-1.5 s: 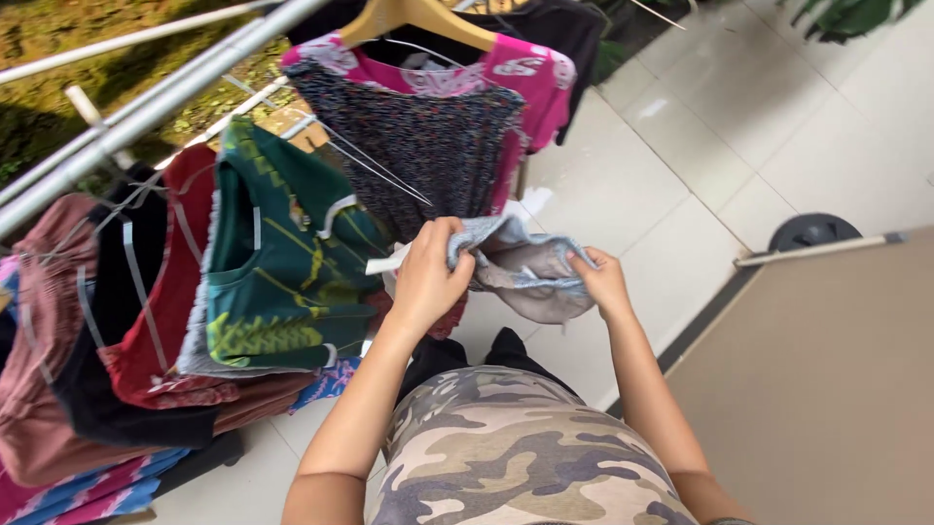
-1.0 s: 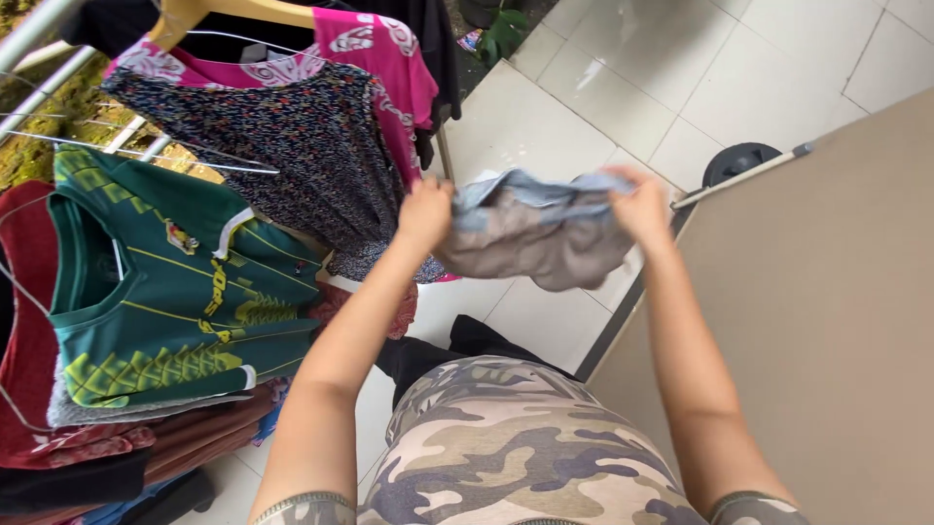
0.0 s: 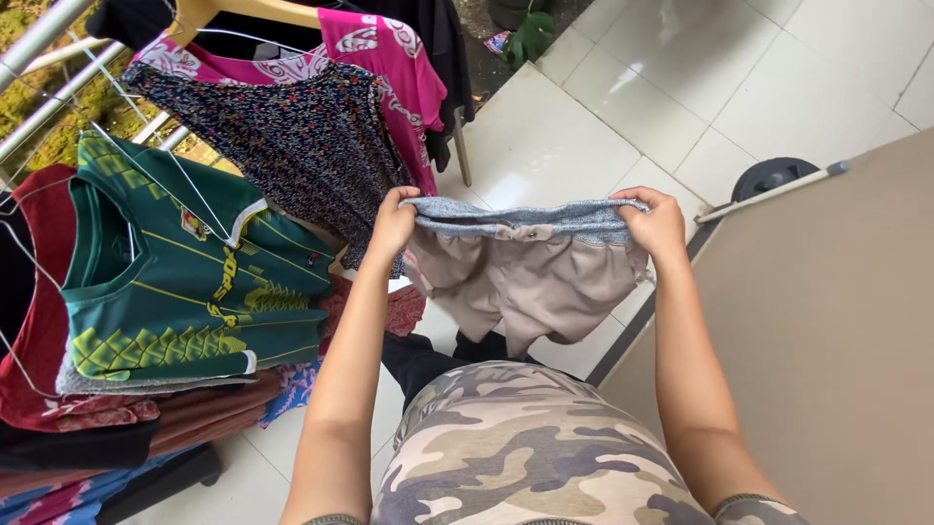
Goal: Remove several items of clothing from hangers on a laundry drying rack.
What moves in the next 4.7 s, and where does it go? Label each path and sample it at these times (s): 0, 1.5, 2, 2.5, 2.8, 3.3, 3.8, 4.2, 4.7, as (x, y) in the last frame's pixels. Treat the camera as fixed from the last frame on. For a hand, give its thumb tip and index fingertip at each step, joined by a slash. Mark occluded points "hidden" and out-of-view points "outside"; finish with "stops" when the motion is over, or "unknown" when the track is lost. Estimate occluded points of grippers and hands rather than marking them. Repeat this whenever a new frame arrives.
beige shorts with blue waistband: (525, 270) (455, 256) (482, 247) (453, 258) (421, 267) (443, 256) (432, 256) (437, 268) (428, 254)
left hand: (412, 210)/(419, 192) (382, 216)/(384, 198) (443, 235)/(430, 233) (469, 234)/(455, 227) (460, 242)/(450, 239) (437, 243)/(429, 239) (464, 263)/(449, 267) (420, 259)/(411, 264) (464, 275)/(423, 245)
right hand: (619, 211)/(613, 196) (491, 239)/(498, 226) (514, 227)/(527, 214) (517, 243)/(539, 217) (484, 263)/(474, 260) (471, 277)/(459, 255) (468, 262)/(462, 248) (473, 259)/(478, 239) (484, 238)/(477, 235)

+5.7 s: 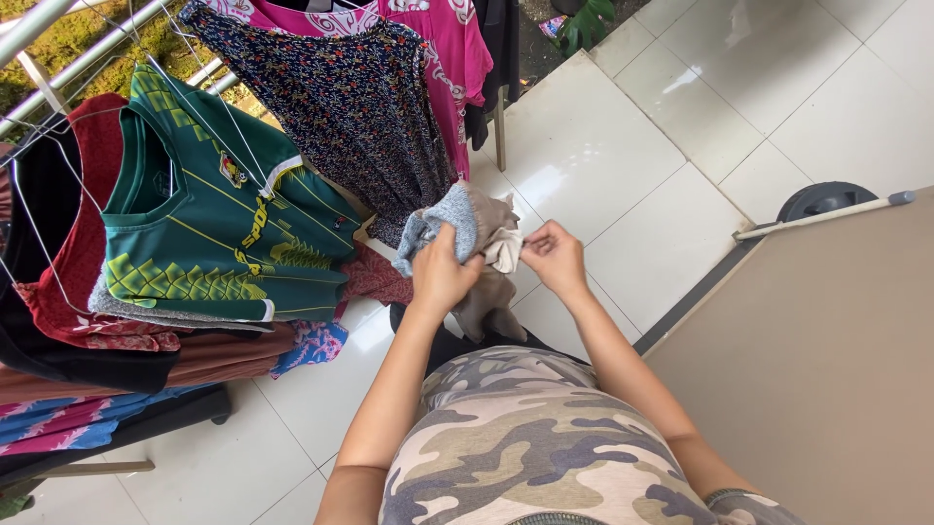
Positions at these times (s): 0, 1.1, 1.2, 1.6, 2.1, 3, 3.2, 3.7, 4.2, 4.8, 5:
beige shorts with blue waistband: (470, 245) (467, 243) (464, 243) (475, 244) (483, 240) (472, 241) (477, 248) (466, 242) (484, 239) (481, 246) (492, 251)
left hand: (481, 259)/(458, 247) (505, 254)/(482, 241) (503, 256)/(479, 245) (490, 260)/(465, 253) (492, 252)/(466, 246) (490, 266)/(465, 263) (484, 262)/(459, 261) (494, 259)/(469, 255) (494, 267)/(473, 257) (504, 268)/(482, 257) (497, 261)/(471, 255)
right hand: (524, 252)/(526, 240) (519, 288)/(506, 265) (514, 293)/(498, 267) (519, 285)/(520, 277) (526, 275)/(518, 259) (514, 248)/(514, 245) (517, 248)/(518, 238) (510, 291)/(494, 268) (508, 288)/(512, 285) (509, 292)/(518, 279) (506, 299)/(505, 277)

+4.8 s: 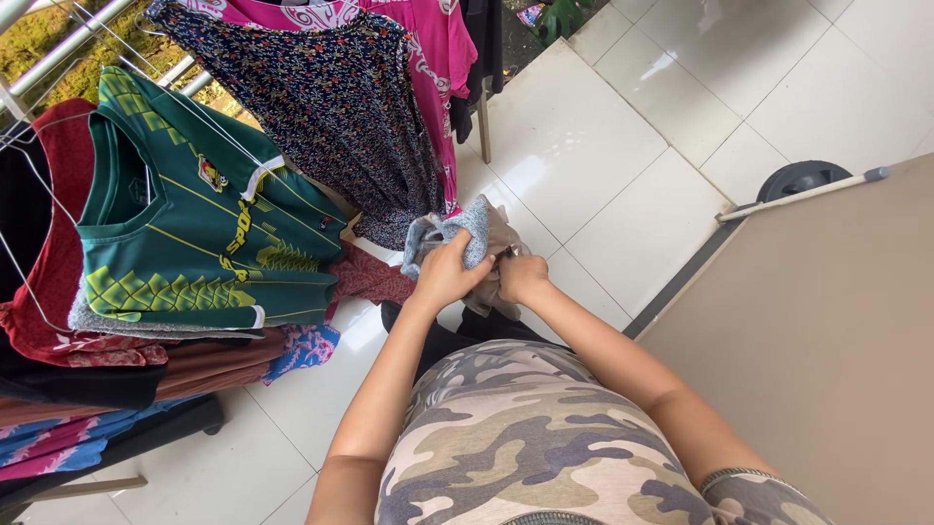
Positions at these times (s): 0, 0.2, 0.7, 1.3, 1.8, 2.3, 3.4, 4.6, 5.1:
beige shorts with blue waistband: (470, 241) (481, 246) (475, 260) (538, 241) (516, 228) (428, 220) (396, 250) (309, 285) (282, 232)
thin wire hanger: (197, 114) (197, 114) (197, 114) (197, 114) (197, 114) (197, 114) (197, 114) (197, 114) (263, 72)
left hand: (493, 262)/(471, 252) (485, 255)/(460, 250) (510, 266)/(490, 255) (443, 244)/(430, 232) (393, 222)/(369, 216) (376, 294)/(360, 275) (322, 256)/(300, 257) (293, 287)/(289, 270) (218, 180)/(233, 182)
right hand: (500, 286)/(509, 272) (496, 293)/(495, 271) (504, 236)/(511, 227) (633, 212)/(657, 203) (624, 202)/(620, 172) (486, 142)/(445, 125) (487, 220)/(477, 209) (231, 38)/(243, 52) outside/(323, 27)

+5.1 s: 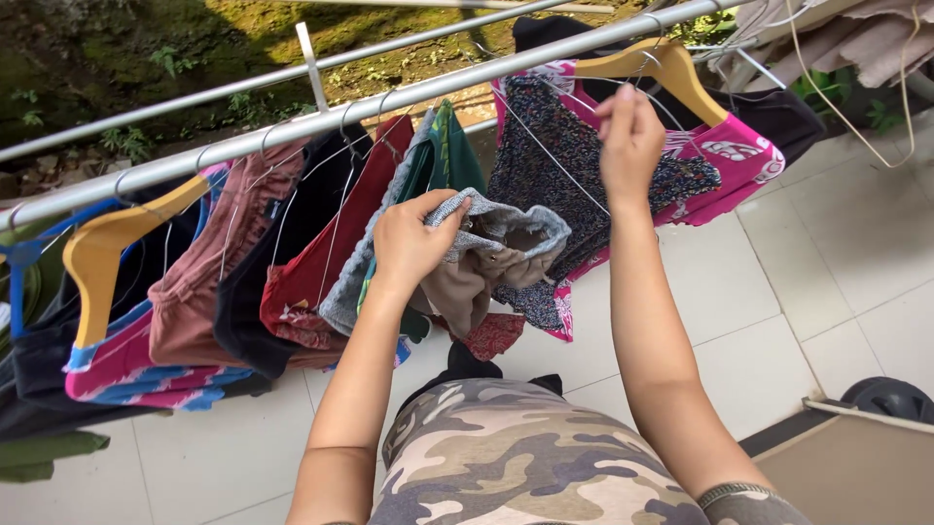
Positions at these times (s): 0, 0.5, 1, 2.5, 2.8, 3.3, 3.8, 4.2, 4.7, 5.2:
beige shorts with blue waistband: (489, 262) (548, 221) (552, 234) (767, 390) (758, 370) (731, 372) (693, 337) (571, 254) (414, 211) (405, 193)
thin wire hanger: (569, 146) (648, 198) (653, 246) (751, 344) (734, 315) (757, 330) (651, 259) (564, 169) (478, 140) (442, 152)
left hand: (465, 202)/(464, 204) (504, 197)/(505, 183) (528, 204)/(527, 193) (666, 316)/(651, 314) (656, 297)/(642, 297) (690, 310)/(674, 302) (626, 278)/(633, 238) (542, 225)/(536, 204) (454, 258)/(449, 223) (430, 256)/(423, 234)
right hand: (627, 90)/(599, 115) (771, 181)/(732, 205) (711, 218)/(692, 237) (770, 352)/(783, 323) (819, 366)/(805, 360) (788, 349)/(771, 374) (689, 292)/(680, 298) (577, 238)/(566, 208) (452, 215)/(466, 164) (428, 213)/(426, 177)

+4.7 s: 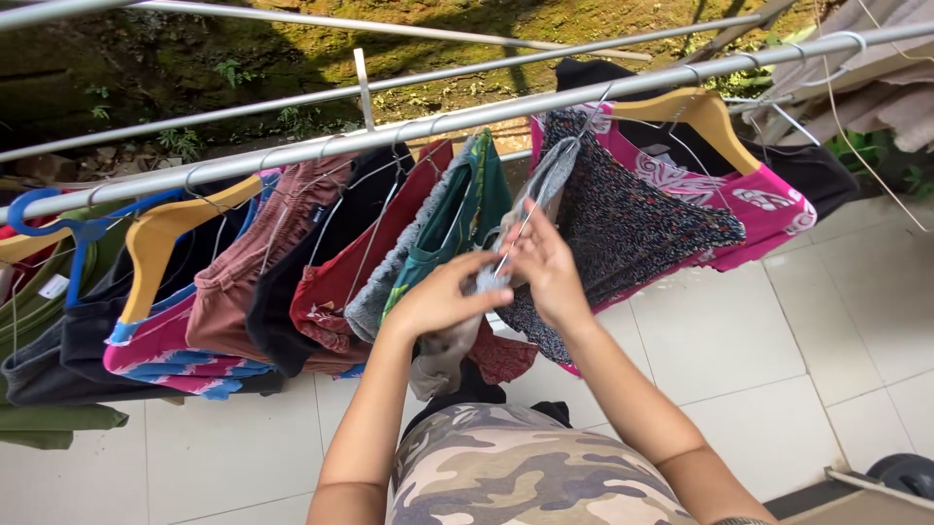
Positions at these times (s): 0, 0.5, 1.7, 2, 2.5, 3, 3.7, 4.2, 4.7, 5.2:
beige shorts with blue waistband: (504, 255) (473, 228) (546, 209) (562, 226) (639, 268) stops
thin wire hanger: (543, 182) (497, 185) (525, 164) (525, 164) hidden hidden hidden hidden hidden hidden
dark floral garment on wire hanger: (620, 226) (620, 226) (620, 226) (638, 226) (763, 286) (799, 353) (742, 365) (694, 367) (758, 410) (752, 406)
left hand: (511, 295)/(504, 259) (473, 285)/(467, 262) (502, 255)/(499, 213) (475, 253)/(494, 215) (512, 257)/(520, 234) (627, 322)/(619, 302) (708, 328)/(702, 329) (654, 351)/(646, 336) (697, 317)/(707, 294) (678, 323)/(673, 326)
right hand: (507, 251)/(524, 202) (476, 243)/(477, 207) (691, 196)/(730, 164) (732, 178)/(728, 177) outside outside (816, 394)/(807, 392) (816, 397)/(806, 425) (847, 403)/(845, 430) outside

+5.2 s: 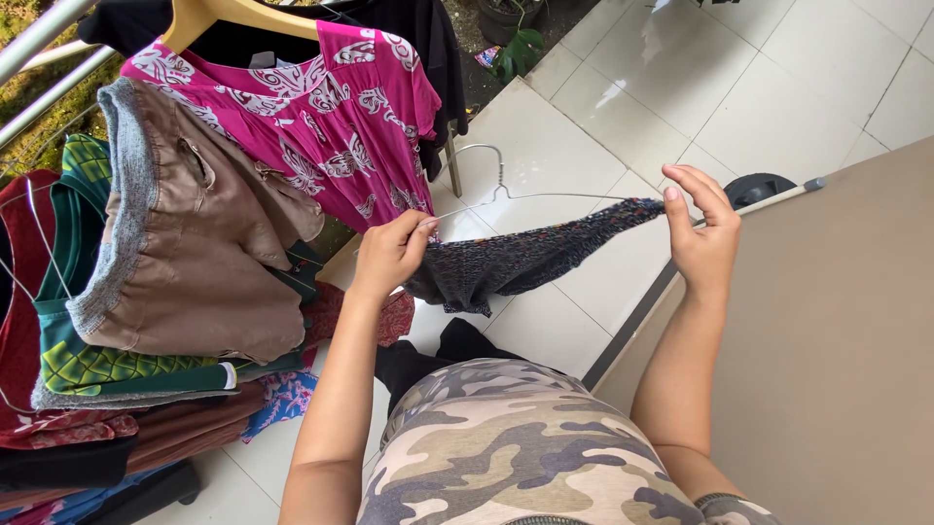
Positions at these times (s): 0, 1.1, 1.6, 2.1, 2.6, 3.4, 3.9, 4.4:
dark floral garment on wire hanger: (511, 260) (490, 260) (463, 255) (451, 253) (407, 261) (362, 240) (371, 215) (313, 205)
left hand: (432, 225)/(433, 230) (425, 227)/(414, 225) (383, 237)/(374, 237) (353, 253)/(347, 243) (304, 264)/(289, 258) (232, 298)/(238, 290) (300, 281)/(305, 270) (321, 281)/(316, 249)
right hand: (671, 188)/(666, 170) (562, 203)/(562, 199) (516, 187)/(519, 187) (493, 168)/(497, 169) (446, 173)/(451, 169) (473, 92)/(481, 88) (484, 125)/(485, 123) (305, 193)/(310, 178)

